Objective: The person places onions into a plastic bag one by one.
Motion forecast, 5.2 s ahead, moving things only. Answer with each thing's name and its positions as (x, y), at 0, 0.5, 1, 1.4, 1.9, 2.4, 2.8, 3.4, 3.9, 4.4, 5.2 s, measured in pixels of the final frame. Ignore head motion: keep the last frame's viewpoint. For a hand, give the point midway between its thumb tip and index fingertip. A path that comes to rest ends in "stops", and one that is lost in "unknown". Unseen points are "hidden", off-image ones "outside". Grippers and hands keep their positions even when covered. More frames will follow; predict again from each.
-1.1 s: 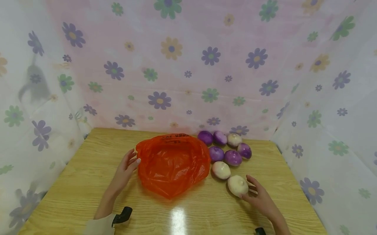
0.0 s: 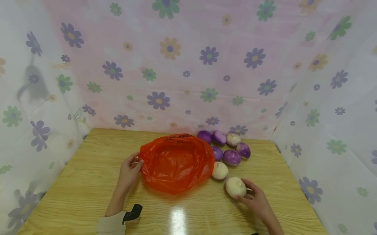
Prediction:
white onion: (236, 187) (234, 187) (228, 187) (222, 186) (209, 180) (197, 174) (190, 167) (180, 154) (172, 153) (167, 153) (166, 150)
right hand: (242, 188) (241, 188) (235, 188) (230, 187) (217, 182) (204, 176) (197, 168) (187, 153) (178, 152) (173, 152) (171, 148)

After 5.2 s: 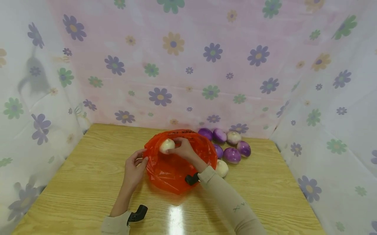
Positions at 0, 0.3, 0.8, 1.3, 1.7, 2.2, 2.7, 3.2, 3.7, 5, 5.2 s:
left hand: (150, 154) (150, 154) (149, 154) (148, 154) (147, 154) (145, 153) (142, 154) stops
right hand: (172, 145) (172, 146) (175, 145) (179, 142) (196, 136) (222, 147) (231, 160) (226, 166) (227, 166) (226, 168) (230, 166)

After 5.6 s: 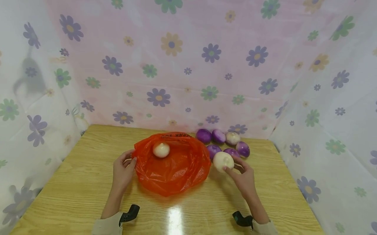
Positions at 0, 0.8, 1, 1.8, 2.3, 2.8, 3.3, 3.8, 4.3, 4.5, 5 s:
white onion: (223, 162) (203, 151) (195, 146) (175, 146) (176, 148) (177, 148) (176, 147) (177, 146) stops
right hand: (231, 162) (211, 151) (204, 147) (183, 144) (182, 145) (183, 144) (181, 143) (183, 143) stops

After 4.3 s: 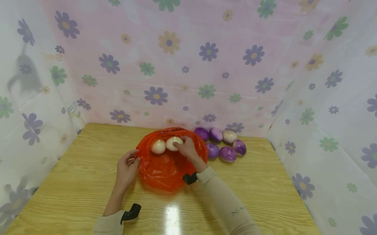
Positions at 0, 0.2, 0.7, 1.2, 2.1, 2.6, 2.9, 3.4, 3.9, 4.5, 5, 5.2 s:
purple onion: (228, 154) (228, 154) (228, 154) (228, 154) (228, 154) (228, 154) (228, 154) (228, 154) (227, 154) (227, 156) (226, 162) (226, 161)
right hand: (181, 140) (179, 140) (181, 139) (182, 137) (221, 139) (235, 148) (235, 151) (234, 152) (233, 153) (233, 155) (232, 160) (233, 159)

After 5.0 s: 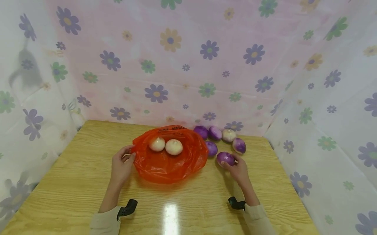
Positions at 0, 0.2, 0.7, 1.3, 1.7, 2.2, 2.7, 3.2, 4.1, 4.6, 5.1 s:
purple onion: (225, 159) (226, 158) (217, 158) (191, 154) (173, 143) (162, 144) (154, 149) (153, 147) (154, 147) (153, 152) (153, 152)
right hand: (231, 158) (232, 157) (223, 158) (197, 154) (179, 142) (165, 142) (154, 147) (153, 144) (155, 144) (162, 144) (183, 144)

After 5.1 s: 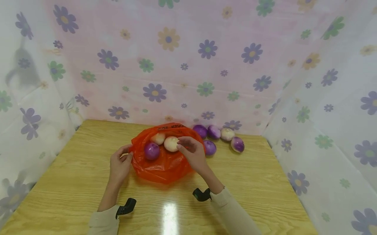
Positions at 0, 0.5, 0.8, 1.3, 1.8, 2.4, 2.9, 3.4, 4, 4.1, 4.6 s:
purple and white onion: (237, 144) (237, 144) (237, 144) (237, 144) (237, 144) (237, 144) (236, 144) (233, 144) (224, 145) (221, 146) (197, 153)
right hand: (181, 143) (214, 145) (229, 149) (242, 149) (248, 147) (247, 144) (243, 142) (239, 144) (229, 145) (226, 146) (202, 154)

